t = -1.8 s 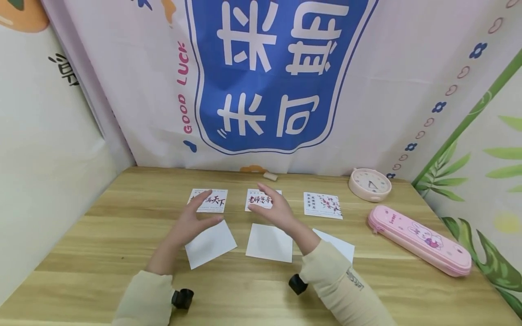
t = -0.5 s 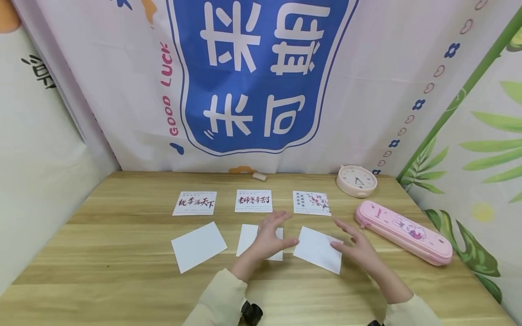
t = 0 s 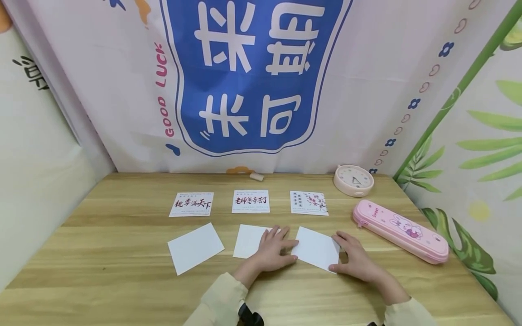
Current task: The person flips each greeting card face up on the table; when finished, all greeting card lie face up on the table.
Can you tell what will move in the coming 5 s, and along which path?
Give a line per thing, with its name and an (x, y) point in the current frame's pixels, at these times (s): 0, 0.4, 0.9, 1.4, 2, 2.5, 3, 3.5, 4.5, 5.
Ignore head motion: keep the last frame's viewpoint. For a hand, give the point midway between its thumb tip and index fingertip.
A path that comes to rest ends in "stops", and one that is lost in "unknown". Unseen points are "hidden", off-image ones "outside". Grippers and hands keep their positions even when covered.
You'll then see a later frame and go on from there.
white greeting card with sunflowers: (316, 249) (316, 249) (316, 249) (316, 250) (317, 249) (317, 247) (317, 246) (317, 235) (313, 229) (312, 227)
left hand: (291, 247) (289, 255) (292, 251) (290, 248) (291, 245) (291, 242) (289, 237) (287, 235) (282, 224) (291, 230)

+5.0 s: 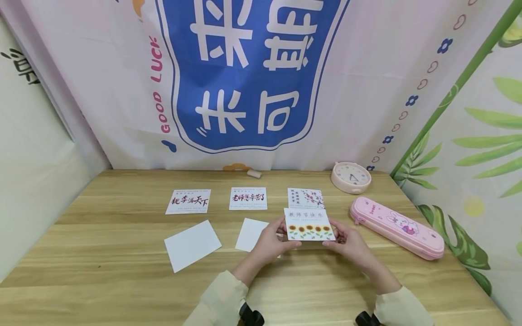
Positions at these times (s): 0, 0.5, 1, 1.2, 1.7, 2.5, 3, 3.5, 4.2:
white greeting card with sunflowers: (309, 225) (313, 226) (316, 233) (315, 234) (313, 238) stops
left hand: (288, 228) (290, 227) (291, 233) (291, 235) (288, 242) (290, 242) (290, 242) (283, 229) (247, 215)
right hand: (318, 230) (323, 230) (326, 239) stops

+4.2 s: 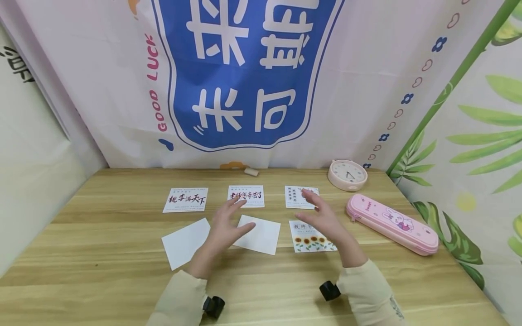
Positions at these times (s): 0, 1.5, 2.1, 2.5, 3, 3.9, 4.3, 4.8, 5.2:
peach greeting card with white back: (257, 235) (253, 234) (251, 238) (249, 235) (252, 228) (250, 219) (249, 222) stops
left hand: (244, 212) (233, 232) (231, 226) (223, 223) (226, 226) (222, 217) (220, 219) (224, 225) (226, 230)
right hand: (291, 202) (253, 236) (250, 238) (255, 231) (263, 223) (264, 217) (262, 219) (260, 222) (260, 228)

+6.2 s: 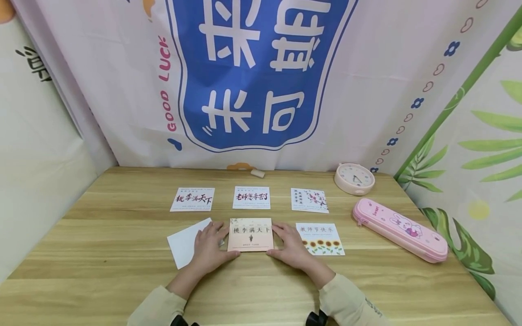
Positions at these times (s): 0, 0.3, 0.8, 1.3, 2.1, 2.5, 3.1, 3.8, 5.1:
left hand: (227, 239) (228, 239) (222, 231) (198, 225) (169, 234) (172, 241) (162, 237) (163, 236) (157, 233)
right hand: (262, 237) (262, 238) (256, 229) (224, 222) (198, 226) (197, 230) (198, 235) (196, 237) (198, 225)

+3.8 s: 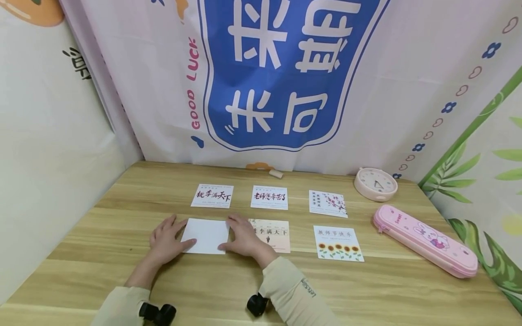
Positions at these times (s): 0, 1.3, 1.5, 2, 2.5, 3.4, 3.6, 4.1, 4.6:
white greeting card with red calligraphy: (205, 236) (206, 231) (206, 227) (210, 223) (210, 218) (214, 217) (215, 216) (212, 215) (201, 221)
left hand: (184, 229) (179, 226) (180, 223) (182, 220) (183, 217) (187, 217) (191, 219) (190, 218) (177, 224)
right hand: (216, 232) (218, 221) (220, 219) (224, 219) (226, 214) (228, 214) (224, 217) (220, 218) (209, 223)

